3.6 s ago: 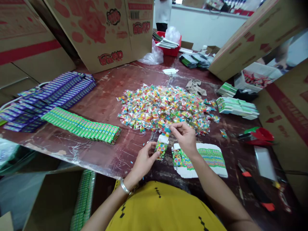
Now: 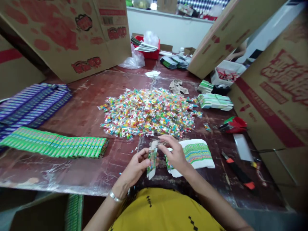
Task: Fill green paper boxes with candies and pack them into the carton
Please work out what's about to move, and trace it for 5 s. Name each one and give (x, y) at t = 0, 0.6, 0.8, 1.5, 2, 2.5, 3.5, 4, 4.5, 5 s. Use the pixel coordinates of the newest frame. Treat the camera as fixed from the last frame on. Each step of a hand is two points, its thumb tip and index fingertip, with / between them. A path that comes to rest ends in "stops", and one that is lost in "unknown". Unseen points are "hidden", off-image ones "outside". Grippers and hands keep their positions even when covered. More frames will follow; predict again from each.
green paper candy box: (153, 158) (149, 159) (150, 156) (146, 166) (144, 167) (140, 164) (139, 156) (143, 162) (141, 164) (141, 165)
left hand: (152, 160)/(154, 153) (147, 159)/(149, 153) (147, 156)/(142, 148) (146, 162)/(141, 153) (146, 163)/(144, 151) (138, 156)/(133, 154) (144, 158)/(138, 146) (147, 160)/(143, 152) (145, 160)/(138, 151) (144, 163)/(142, 150)
right hand: (161, 147)/(158, 141) (153, 157)/(155, 148) (152, 153)/(153, 150) (147, 153)/(151, 151) (147, 151)/(151, 155) (154, 138)/(152, 136) (147, 146)/(144, 143) (147, 151)/(145, 152) stops

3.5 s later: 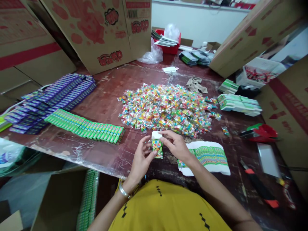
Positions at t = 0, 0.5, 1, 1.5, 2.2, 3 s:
green paper candy box: (157, 146) (160, 152) (159, 154) (159, 155) (158, 157) (149, 148)
left hand: (157, 151)/(152, 139) (160, 153)/(156, 145) (158, 153)/(151, 143) (157, 155)/(155, 143) (157, 158)/(157, 146) (148, 147)/(146, 144)
right hand: (161, 139)/(158, 136) (161, 144)/(159, 145) (158, 145)/(159, 145) (159, 143)/(159, 146) (159, 146)/(160, 148) (156, 164)/(158, 140)

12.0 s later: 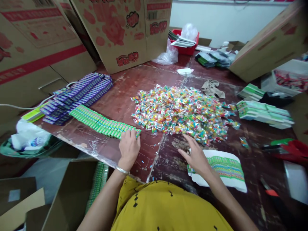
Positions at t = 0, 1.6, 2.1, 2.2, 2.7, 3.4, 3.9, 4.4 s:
green paper candy box: hidden (159, 160) (154, 155) (154, 154) (158, 147) (159, 157) stops
left hand: (138, 136)/(135, 133) (164, 161)/(171, 147) (156, 158)/(165, 147) (154, 160)/(165, 147) (159, 147)/(161, 145) (158, 155)/(160, 142) (160, 154)/(156, 146) (159, 157)/(157, 145)
right hand: (181, 148)/(183, 134) (168, 155)/(166, 138) (165, 156)/(162, 142) (166, 156)/(164, 145) (169, 151)/(172, 139) (165, 148)/(167, 146) (164, 146)/(166, 144) (161, 146)/(165, 147)

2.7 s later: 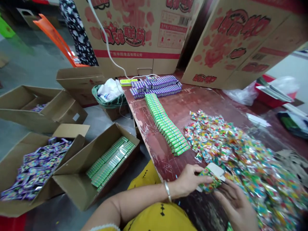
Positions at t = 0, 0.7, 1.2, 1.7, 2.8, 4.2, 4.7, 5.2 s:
green paper candy box: (210, 180) (208, 191) (208, 193) (206, 193) (207, 180) (209, 190) (208, 192) (200, 178)
left hand: (215, 182)/(212, 180) (208, 188)/(215, 177) (207, 188)/(205, 176) (205, 190)/(207, 176) (202, 184)/(201, 178) (208, 190)/(208, 172) (206, 190)/(209, 178) (200, 180)/(197, 166)
right hand: (218, 193)/(222, 183) (214, 187)/(213, 185) (215, 184)/(217, 183) (212, 180)/(212, 185) (247, 183)/(241, 180) (211, 180)/(212, 179) (215, 182)/(210, 183) (198, 195)/(208, 168)

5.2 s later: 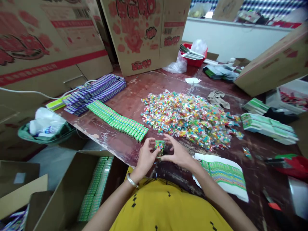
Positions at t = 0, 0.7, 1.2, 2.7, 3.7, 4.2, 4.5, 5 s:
green paper candy box: (159, 148) (150, 145) (146, 136) stops
row of filled green boxes: (116, 121) (116, 121) (116, 121) (116, 121) (122, 125) (119, 123) (119, 122) (121, 124)
left hand: (161, 149)/(156, 141) (150, 147)/(148, 141) (145, 140)/(144, 140) (83, 116)/(79, 114) (97, 116)/(92, 115) (104, 123)/(98, 122) unknown
right hand: (162, 161)/(163, 136) (153, 145)/(154, 141) (148, 143)/(148, 133) (151, 138)/(154, 132) (105, 103)/(97, 108) (118, 106)/(112, 109) (116, 106)/(108, 110) (143, 117)/(144, 120)

